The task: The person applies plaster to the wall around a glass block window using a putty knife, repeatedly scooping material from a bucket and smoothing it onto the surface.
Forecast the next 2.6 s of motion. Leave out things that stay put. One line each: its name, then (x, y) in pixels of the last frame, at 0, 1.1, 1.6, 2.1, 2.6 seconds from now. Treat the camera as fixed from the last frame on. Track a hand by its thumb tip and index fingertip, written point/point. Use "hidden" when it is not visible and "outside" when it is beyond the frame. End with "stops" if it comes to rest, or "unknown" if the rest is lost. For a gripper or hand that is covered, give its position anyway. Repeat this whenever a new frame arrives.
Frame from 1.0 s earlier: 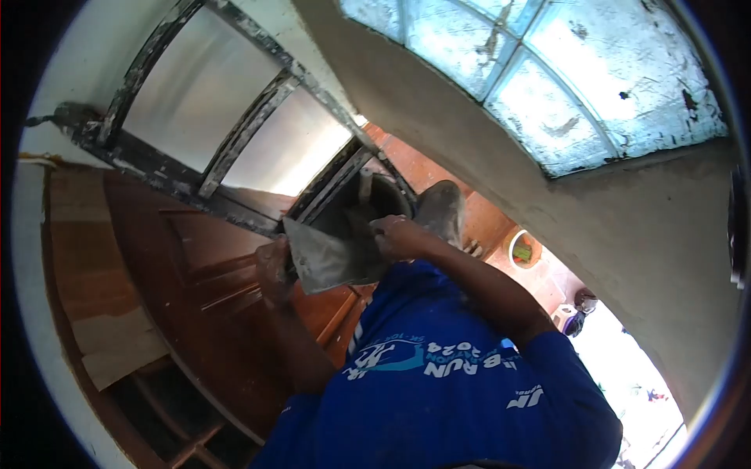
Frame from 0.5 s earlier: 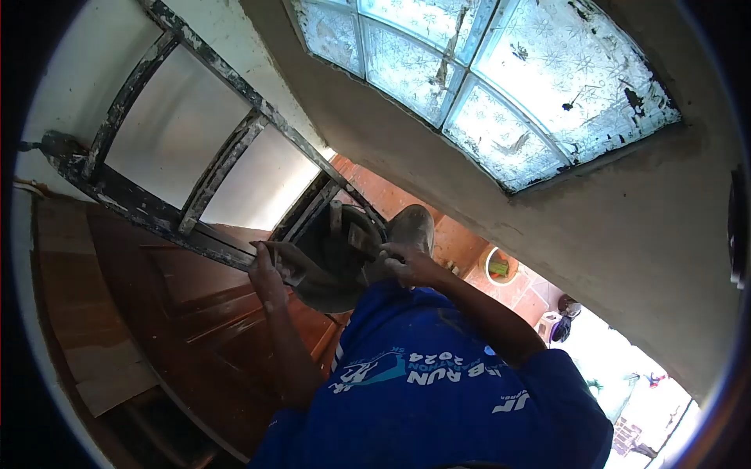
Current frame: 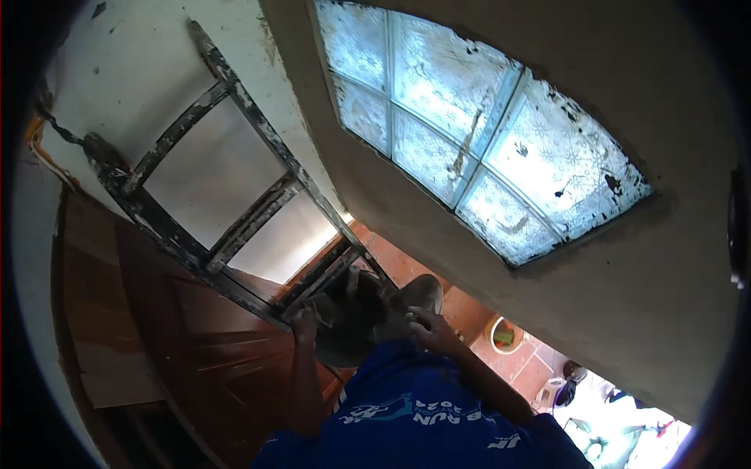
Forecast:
small putty knife: (400, 312) (341, 145) (341, 139) (341, 139) (335, 144)
flat rectangular plastering trowel: (322, 310) (312, 297) stops
left hand: (307, 305)/(312, 310) (256, 191)/(252, 204) stops
right hand: (412, 325)/(409, 310) (354, 162)/(352, 152) (351, 157)/(354, 151) (350, 157)/(353, 147) (341, 164)/(343, 153)

